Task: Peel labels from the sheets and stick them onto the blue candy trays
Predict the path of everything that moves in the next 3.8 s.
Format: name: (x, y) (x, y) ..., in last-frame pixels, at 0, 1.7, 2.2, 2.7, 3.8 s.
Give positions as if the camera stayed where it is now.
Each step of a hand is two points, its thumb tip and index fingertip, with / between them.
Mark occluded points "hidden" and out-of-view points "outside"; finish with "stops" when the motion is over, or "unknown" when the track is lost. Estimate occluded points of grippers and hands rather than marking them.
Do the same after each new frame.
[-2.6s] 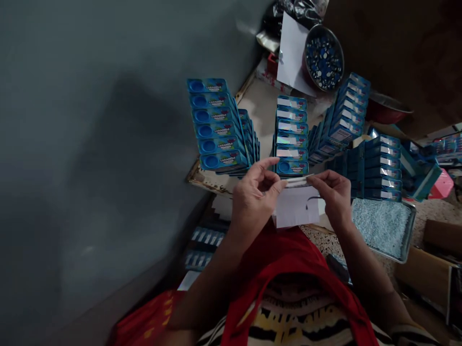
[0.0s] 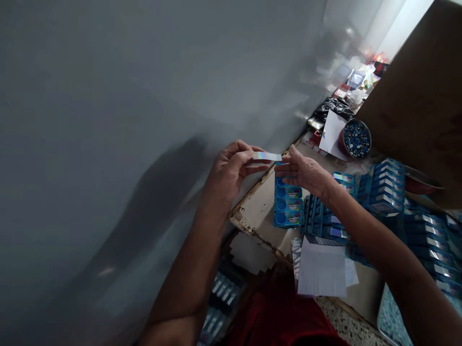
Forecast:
holographic label strip: (267, 156) (283, 161) stops

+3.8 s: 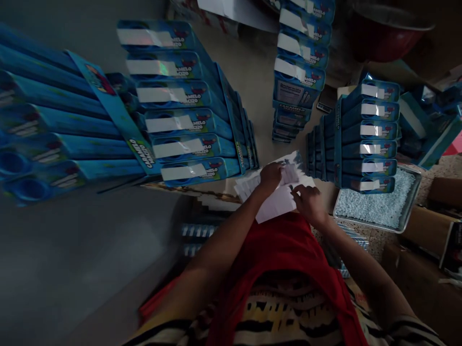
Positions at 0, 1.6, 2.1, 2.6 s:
white-backed label sheet: (276, 195) (203, 235) stops
left hand: (282, 170)/(284, 171) outside unknown
right hand: (293, 192)/(293, 193) outside outside/(4, 46) unknown

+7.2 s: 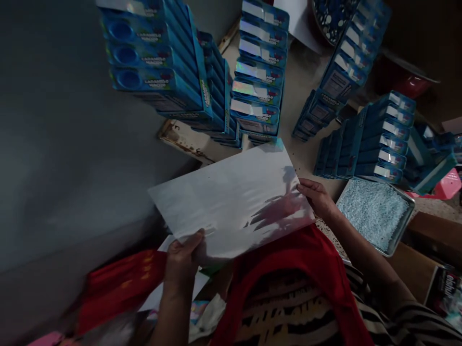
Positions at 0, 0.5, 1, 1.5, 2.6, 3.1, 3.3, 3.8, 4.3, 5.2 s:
holographic label sheet: (232, 204) (263, 195) (215, 203) (253, 195) (283, 196) (271, 195) (272, 193) (271, 193) (271, 195) (277, 194)
left hand: (208, 238)/(203, 239) (219, 214)/(216, 216) (179, 209)/(175, 211) (222, 184)/(226, 191) (271, 188)/(272, 188) unknown
right hand: (297, 187)/(291, 186) (302, 194)/(307, 199) (215, 204)/(172, 168) (242, 189)/(246, 176) (286, 186)/(285, 190) (278, 183)/(273, 186) (283, 179)/(282, 184) (279, 179)/(278, 185) (270, 179)/(271, 185) (275, 181)/(275, 185)

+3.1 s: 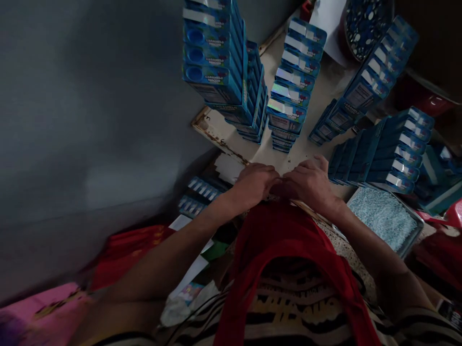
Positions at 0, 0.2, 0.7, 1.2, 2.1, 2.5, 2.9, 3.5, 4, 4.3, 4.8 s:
holographic label sheet: (282, 190) (283, 189) (282, 190) (281, 192) (287, 192) (289, 195) (293, 185) (298, 185) (292, 186) (287, 185) (276, 185)
holographic label strip: hidden hidden hidden hidden hidden hidden hidden hidden hidden (256, 167) (160, 64)
right hand: (292, 178)/(287, 181) (297, 176)/(294, 181) (292, 176)/(290, 182) (285, 175)/(284, 181) (289, 177)/(288, 182) (292, 171)/(288, 175) (289, 156)/(288, 154) (276, 173)/(269, 166) (276, 176)/(278, 179) (262, 167)/(266, 171) (92, 7)/(182, 63)

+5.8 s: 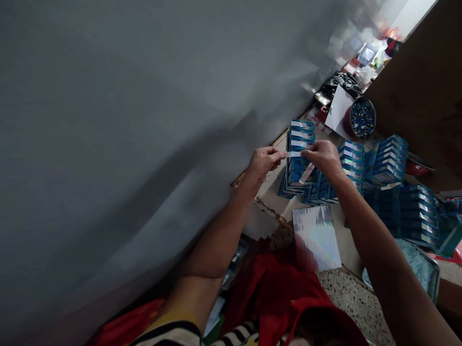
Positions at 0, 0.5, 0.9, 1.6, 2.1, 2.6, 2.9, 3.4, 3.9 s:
holographic label strip: (307, 173) (313, 170) (307, 167) (294, 164) stops
left hand: (288, 152)/(281, 158) (290, 159)/(283, 162) (303, 173)/(294, 180) (290, 164)/(279, 169) (281, 194)/(276, 198) (296, 215)/(296, 214) (295, 219)/(294, 219) (297, 213)/(295, 211) (321, 231)/(314, 230)
right hand: (303, 152)/(308, 157) (308, 142)/(319, 148) (308, 144)/(321, 149) (306, 163)/(307, 158) (311, 168)/(316, 167) (319, 234)/(314, 232) (303, 226)/(299, 215) (323, 238)/(322, 238) unknown

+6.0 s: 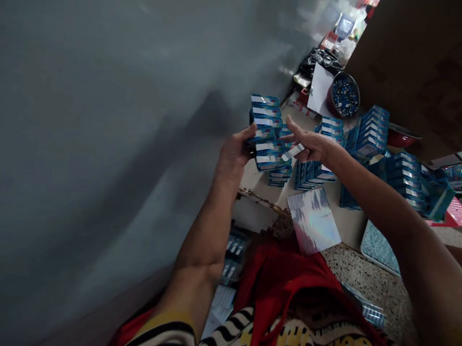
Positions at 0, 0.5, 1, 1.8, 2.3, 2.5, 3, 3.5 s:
bundle of blue candy trays: hidden (240, 167) (249, 169) (248, 160) stops
holographic label strip: hidden (238, 145) (249, 150) hidden hidden hidden (251, 149) (251, 149)
holographic label strip: hidden (238, 152) (247, 155) hidden hidden hidden (249, 155) (249, 155)
holographic label strip: hidden (237, 160) hidden hidden hidden hidden (248, 161) (248, 161)
holographic label strip: (292, 152) (366, 210) (276, 148) (276, 128) (274, 128) (279, 129) (276, 127) (276, 127)
right hand: (281, 112)/(280, 139) (336, 178)/(316, 188) (280, 145)/(287, 136) (284, 127)/(291, 115) (282, 122)/(286, 112) (284, 124)/(294, 120) (278, 138)/(286, 128) (309, 228)/(306, 225)

